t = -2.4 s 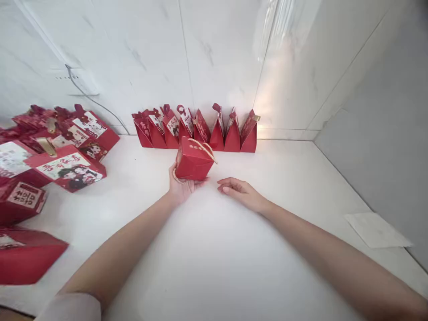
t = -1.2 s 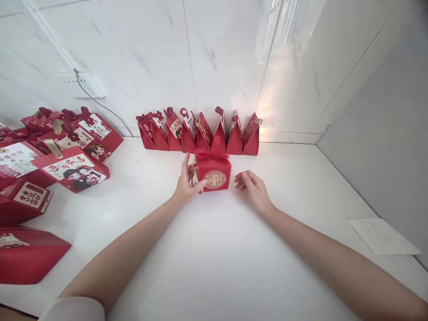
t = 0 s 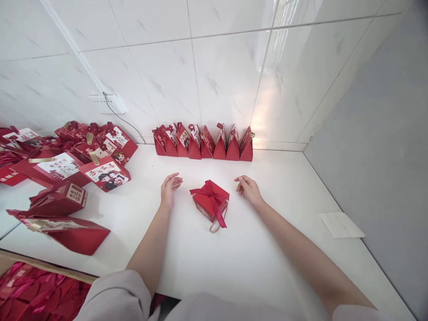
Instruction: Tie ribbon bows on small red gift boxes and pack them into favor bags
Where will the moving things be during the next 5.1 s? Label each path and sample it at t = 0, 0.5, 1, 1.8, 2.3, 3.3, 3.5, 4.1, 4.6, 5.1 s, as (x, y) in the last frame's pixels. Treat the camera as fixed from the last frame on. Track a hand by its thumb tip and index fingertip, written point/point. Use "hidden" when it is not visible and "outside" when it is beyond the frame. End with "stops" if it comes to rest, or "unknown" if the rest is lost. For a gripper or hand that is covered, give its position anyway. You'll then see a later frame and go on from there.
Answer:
red gift box with ribbon bow and rope handles: (211, 202) (212, 202) (208, 203) (206, 187) (204, 182) (215, 197) (215, 197) (204, 183) (214, 194) (216, 194)
left hand: (176, 178)/(179, 175) (200, 193)/(192, 200) (189, 217)/(194, 183) (199, 200)/(194, 174) (202, 198)/(189, 173) (212, 211)/(208, 178) (212, 210)/(208, 178) (204, 194)/(191, 174) (198, 182)/(199, 182) (213, 189)/(214, 190)
right hand: (240, 177)/(236, 182) (236, 179)/(233, 185) (234, 181)/(233, 187) (233, 183)/(232, 188) (233, 184)/(232, 189) (226, 214)/(223, 181) (226, 212)/(222, 186) (228, 192)/(223, 192) (238, 177)/(237, 193) (232, 191)/(233, 198)

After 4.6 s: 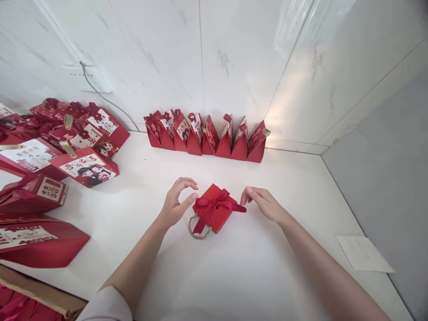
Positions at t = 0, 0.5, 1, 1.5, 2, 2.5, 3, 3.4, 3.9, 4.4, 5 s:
left hand: (195, 193)/(197, 191) (214, 202)/(214, 202) (213, 203)/(214, 203) (212, 204)/(213, 204) (213, 204)/(213, 204) (203, 200)/(202, 202) (205, 198)/(198, 210) (204, 199)/(199, 209) (202, 196)/(198, 209) (204, 197)/(196, 205) (209, 200)/(198, 207)
right hand: (246, 188)/(242, 206) (237, 207)/(237, 214) (238, 206)/(238, 215) (239, 207)/(240, 216) (240, 208)/(242, 218) (233, 185)/(228, 187) (224, 197)/(229, 205) (225, 199)/(227, 207) (219, 207)/(218, 206) (222, 231)/(204, 235) (240, 228)/(235, 246)

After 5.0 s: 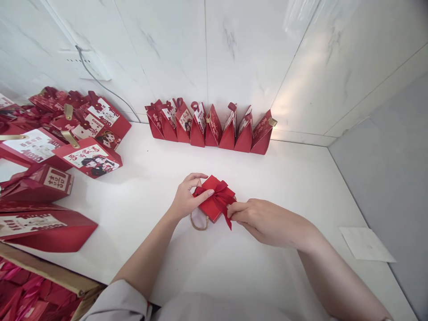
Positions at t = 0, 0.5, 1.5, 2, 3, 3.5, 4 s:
red gift box with ribbon bow and rope handles: (215, 198) (214, 199) (216, 199) (215, 200) (214, 187) (214, 183) (205, 193)
left hand: (212, 190)/(201, 197) (211, 190)/(203, 197) (216, 193)/(206, 198) (210, 202)/(208, 180) (211, 201)/(200, 167) (205, 183)/(202, 177) (176, 175)/(182, 167)
right hand: (244, 218)/(239, 234) (246, 213)/(254, 224) (234, 231)/(240, 235) (250, 223)/(253, 231) (236, 195)/(237, 170) (232, 177)/(230, 192) (235, 185)/(225, 192)

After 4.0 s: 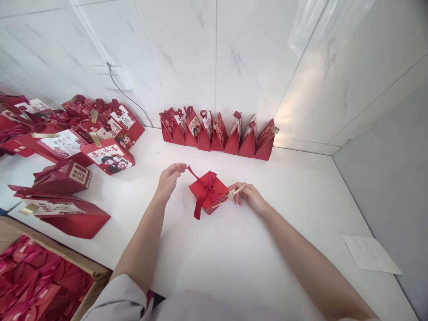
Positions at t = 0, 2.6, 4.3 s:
red gift box with ribbon bow and gold characters: (67, 178) (67, 178) (55, 148)

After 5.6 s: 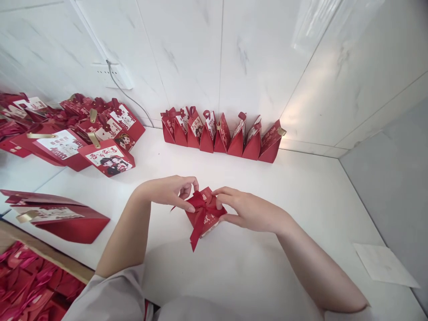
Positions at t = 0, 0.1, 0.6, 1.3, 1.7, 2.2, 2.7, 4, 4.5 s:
red gift box with ribbon bow and gold characters: (205, 211) (207, 210) (229, 208) (226, 210) (224, 206) (220, 199) (218, 202) (218, 205) (219, 206)
left hand: (196, 210)/(197, 196) (199, 206)/(194, 199) (213, 195)/(214, 194) (214, 208)/(209, 207) (220, 191)/(209, 197) (221, 191)/(201, 193) (220, 191)/(201, 192) (222, 203)/(212, 201) (218, 210)/(209, 203)
right hand: (223, 217)/(221, 216) (228, 210)/(225, 213) (244, 190)/(236, 194) (243, 216)/(237, 218) (245, 220)/(241, 226) (233, 227)/(230, 232) (237, 238)/(231, 244) (235, 204)/(231, 202) (231, 201)/(234, 206)

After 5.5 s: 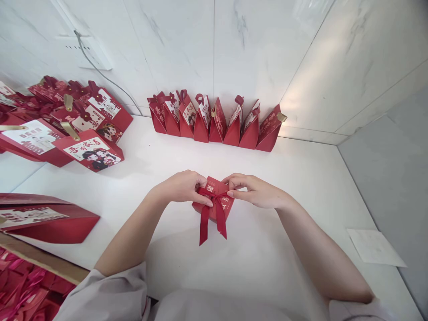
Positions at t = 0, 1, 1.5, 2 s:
red gift box with ribbon bow and gold characters: (214, 200) (213, 201) (213, 199) (217, 174)
left hand: (213, 206)/(195, 194) (211, 189)/(196, 195) (192, 205)/(209, 171) (206, 182)/(214, 164)
right hand: (229, 192)/(236, 199) (241, 214)/(253, 213) (256, 213)/(255, 209) (242, 193)/(237, 176)

